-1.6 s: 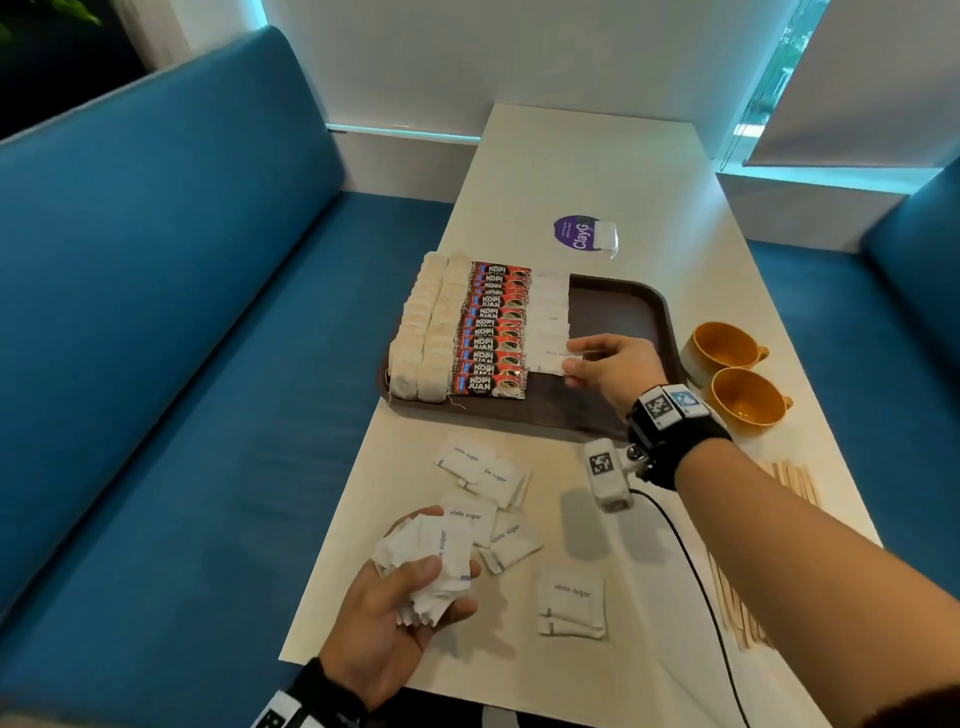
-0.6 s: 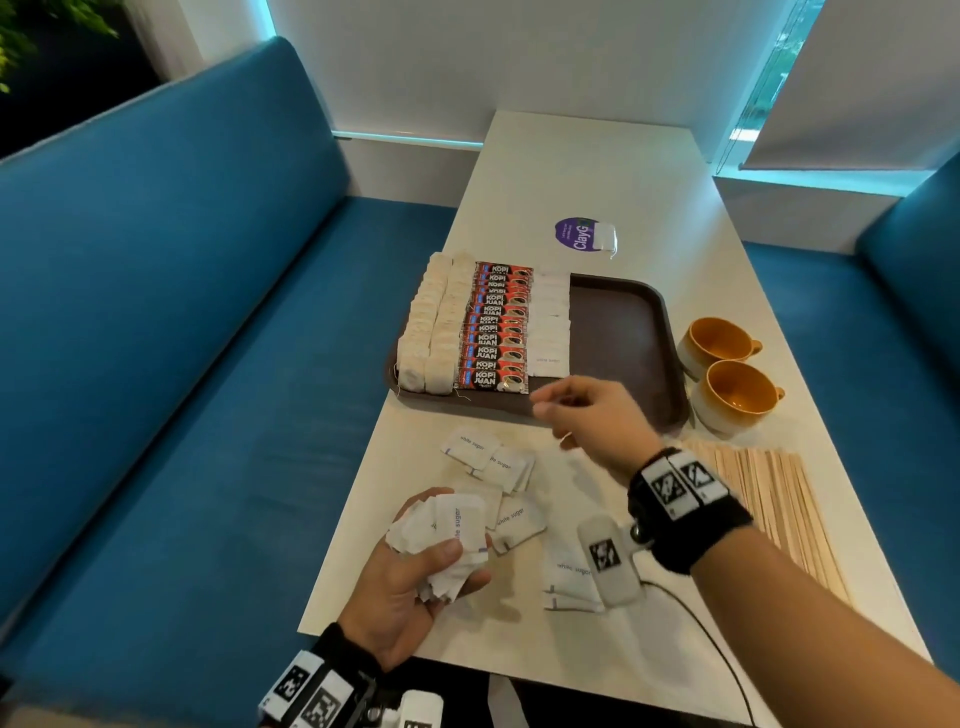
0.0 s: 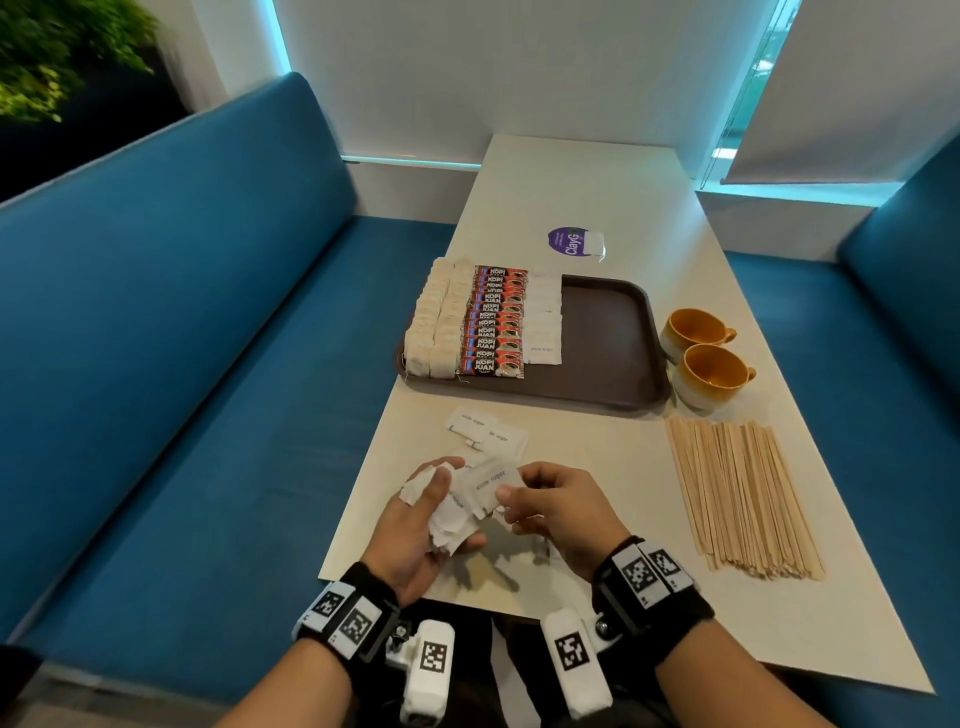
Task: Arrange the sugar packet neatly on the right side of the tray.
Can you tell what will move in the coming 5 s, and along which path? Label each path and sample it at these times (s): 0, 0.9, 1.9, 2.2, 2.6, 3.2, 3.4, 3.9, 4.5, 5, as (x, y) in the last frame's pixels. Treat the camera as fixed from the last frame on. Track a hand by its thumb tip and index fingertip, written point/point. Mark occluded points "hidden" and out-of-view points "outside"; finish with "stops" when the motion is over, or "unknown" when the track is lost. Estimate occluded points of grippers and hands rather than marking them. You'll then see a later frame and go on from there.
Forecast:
white sugar packet: (490, 480) (484, 492) (547, 355) (542, 360) stops
white sugar packet: hidden hidden hidden hidden hidden (471, 483) (478, 490) (480, 498) (482, 496) (507, 480)
left hand: (451, 464)/(466, 463) (476, 507)/(475, 474) (460, 499)/(474, 464) (461, 493)/(473, 463) (466, 495)/(474, 462) (472, 497)/(466, 466) (448, 461)/(469, 462) (481, 517)/(480, 470) (481, 513)/(475, 475) (464, 479)/(475, 468)
right hand: (499, 499)/(504, 493) (503, 516)/(500, 485) (556, 368)/(555, 350) (549, 368)/(547, 352) (549, 348)/(554, 343) (489, 489)/(490, 483) (494, 496)/(496, 485) (504, 510)/(485, 499) (505, 516)/(499, 478) (525, 499)/(516, 469)

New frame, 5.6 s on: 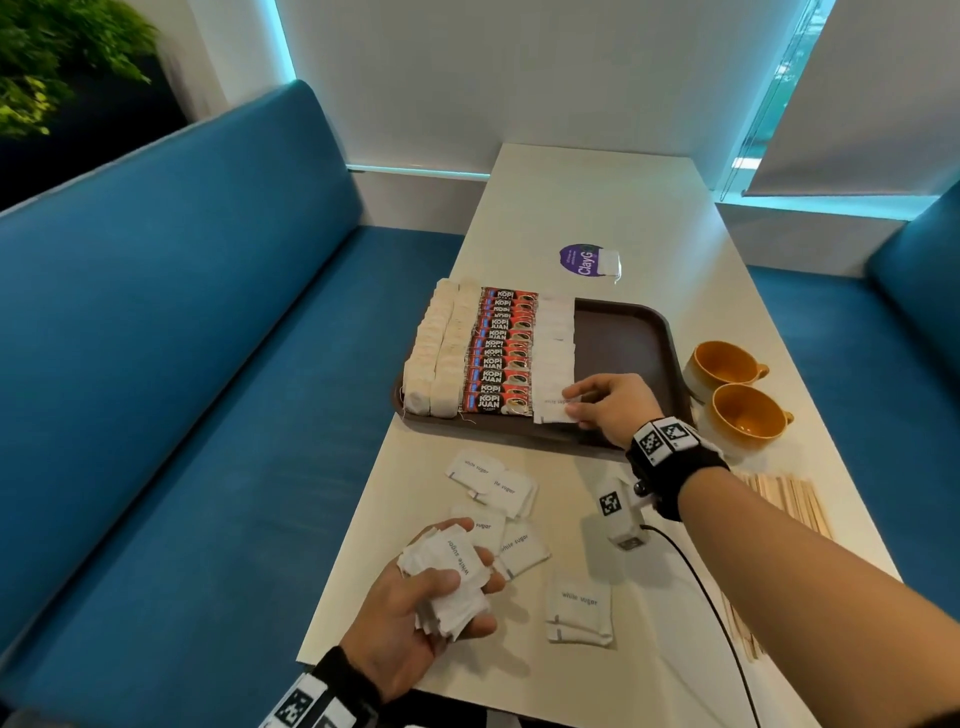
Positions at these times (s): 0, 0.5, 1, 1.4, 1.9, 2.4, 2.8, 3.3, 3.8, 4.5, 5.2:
bunch of white sugar packets: (447, 579) (447, 580) (449, 583) (444, 599) (441, 588) (440, 590) (439, 589) (439, 599) (448, 585) stops
white sugar packet: hidden hidden (476, 556) (505, 519) (486, 572) (492, 571) (495, 572) (486, 594) (567, 404) (550, 421) (552, 421)
left hand: (469, 590)/(481, 532) (473, 592)/(477, 526) (480, 588)/(480, 535) (454, 545)/(476, 534) (479, 593)/(469, 543) (481, 602)/(473, 544) (475, 570)/(471, 543) (468, 567)/(464, 565) (465, 591)/(485, 540) (467, 595)/(483, 537) (477, 566)/(483, 539)
right hand: (568, 409)/(566, 398) (561, 398)/(565, 398) (486, 567)/(492, 557) (533, 536)/(534, 531) (505, 576)/(503, 556) (509, 590)/(509, 572) (513, 583)/(518, 560) (503, 602)/(499, 582) (579, 419)/(582, 407) (559, 425)/(560, 415) (498, 579)/(506, 567)

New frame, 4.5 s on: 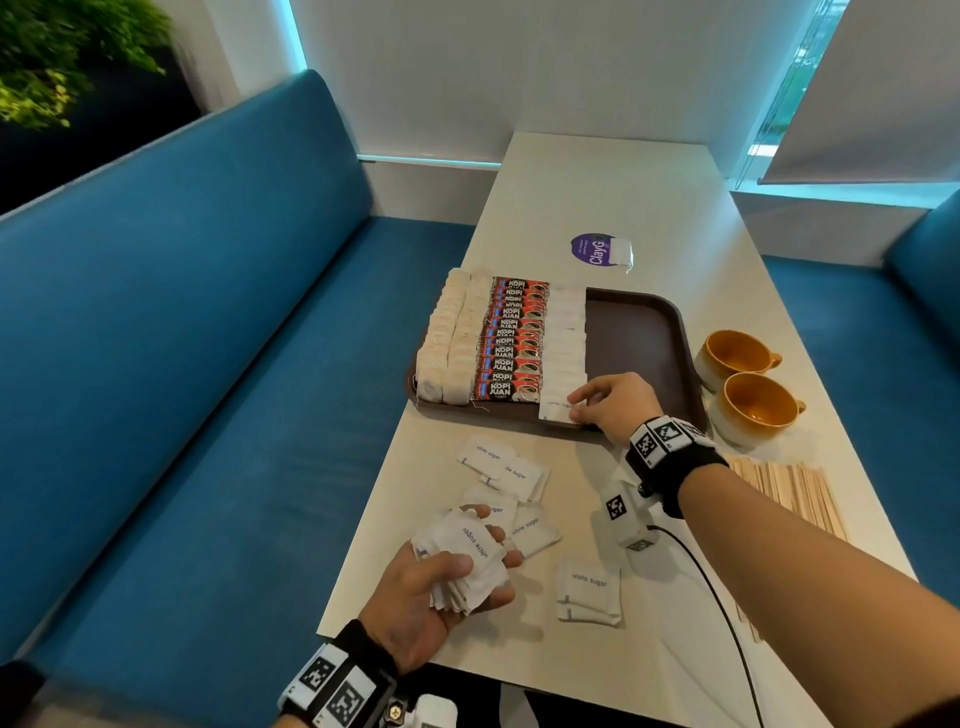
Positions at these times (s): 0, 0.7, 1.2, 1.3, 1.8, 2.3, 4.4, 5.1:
white sugar packet: hidden (496, 525) (492, 534) (495, 529) (506, 531) (528, 515) hidden (604, 293)
left hand: (480, 574)/(495, 519) (490, 546)/(495, 521) (496, 576)/(506, 533) (496, 571)/(506, 533) (502, 577)/(499, 529) (482, 548)/(483, 528) unknown
right hand: (570, 413)/(571, 403) (510, 559)/(518, 548) (508, 578)/(510, 576) (524, 555)/(521, 551) (524, 575)/(519, 547) (546, 541)/(546, 517) unknown

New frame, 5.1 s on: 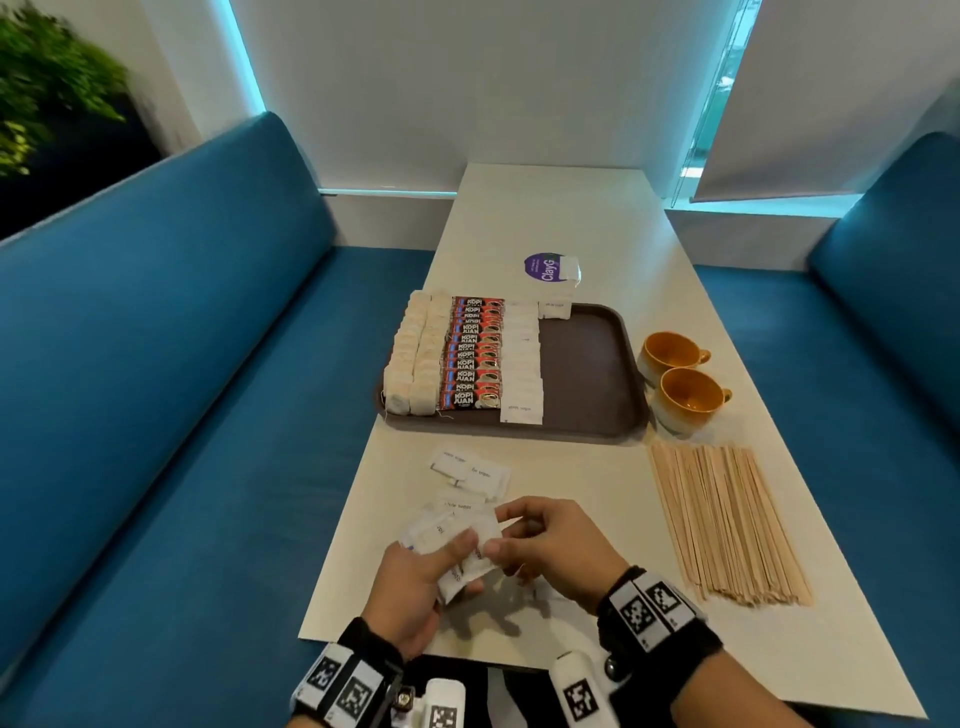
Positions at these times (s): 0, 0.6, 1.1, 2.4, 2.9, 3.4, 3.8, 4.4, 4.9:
bunch of white sugar packets: (447, 548) (442, 567) (437, 553) hidden hidden hidden (442, 536) (442, 546) (432, 539)
white sugar packet: (478, 537) (495, 564) (491, 537) hidden hidden hidden (551, 315) stops
left hand: (472, 534)/(472, 512) (465, 544)/(481, 529) (479, 560)/(474, 517) unknown
right hand: (484, 552)/(493, 526) (509, 562)/(493, 553) (502, 544)/(506, 515) unknown

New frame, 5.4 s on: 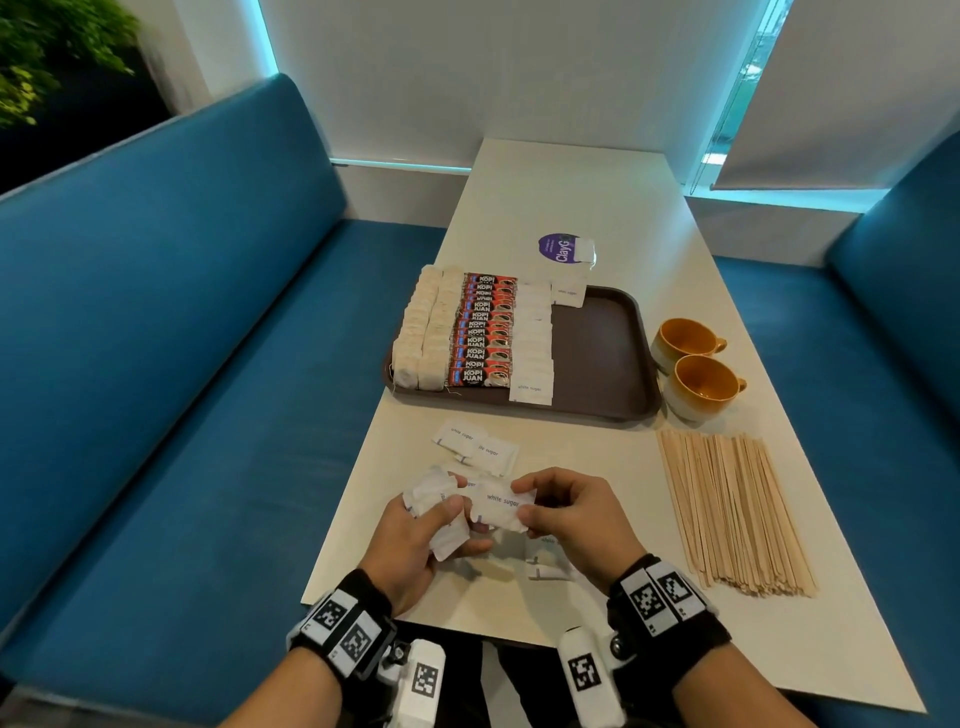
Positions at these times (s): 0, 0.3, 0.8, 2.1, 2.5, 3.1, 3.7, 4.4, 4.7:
bunch of white sugar packets: (437, 512) (437, 514) (434, 518) (425, 572) (444, 501) (447, 513) (443, 517) (437, 514) (433, 521)
white sugar packet: (501, 504) (496, 508) (497, 508) (567, 300) stops
left hand: (467, 500)/(469, 485) (481, 526)/(474, 492) (469, 489)/(472, 501) (317, 627)/(324, 600) (461, 536)/(477, 511) (473, 512)/(473, 487) (459, 486)/(480, 486) (473, 512)/(470, 480) (457, 486)/(472, 489)
right hand: (523, 518)/(516, 496) (510, 527)/(503, 499) (515, 525)/(507, 496) (567, 307)/(572, 299) (575, 292)/(576, 287) (490, 488)/(493, 474) (476, 518)/(475, 509) (496, 514)/(500, 496) (497, 537)/(487, 506)

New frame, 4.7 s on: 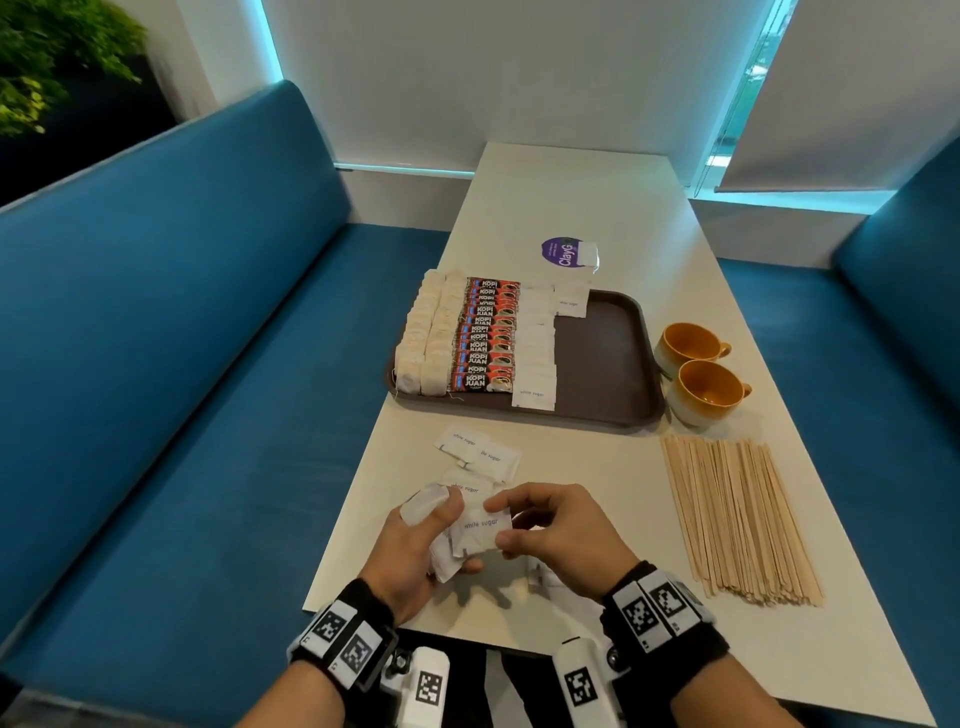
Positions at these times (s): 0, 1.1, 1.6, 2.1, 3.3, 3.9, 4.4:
bunch of white sugar packets: (435, 528) (446, 511) (445, 526) (444, 538) (448, 523) (444, 522) (438, 532)
white sugar packet: (480, 527) (577, 314) (571, 310) stops
white sugar packet: hidden hidden hidden hidden (475, 521) (482, 503) (481, 526)
left hand: (459, 493)/(474, 496) (464, 529)/(479, 488) unknown
right hand: (499, 545)/(489, 514) (589, 324)/(588, 310) (576, 314)/(577, 305) (589, 303)/(589, 296) (473, 528)/(470, 516) (502, 522)/(499, 506) (502, 547)/(492, 504)

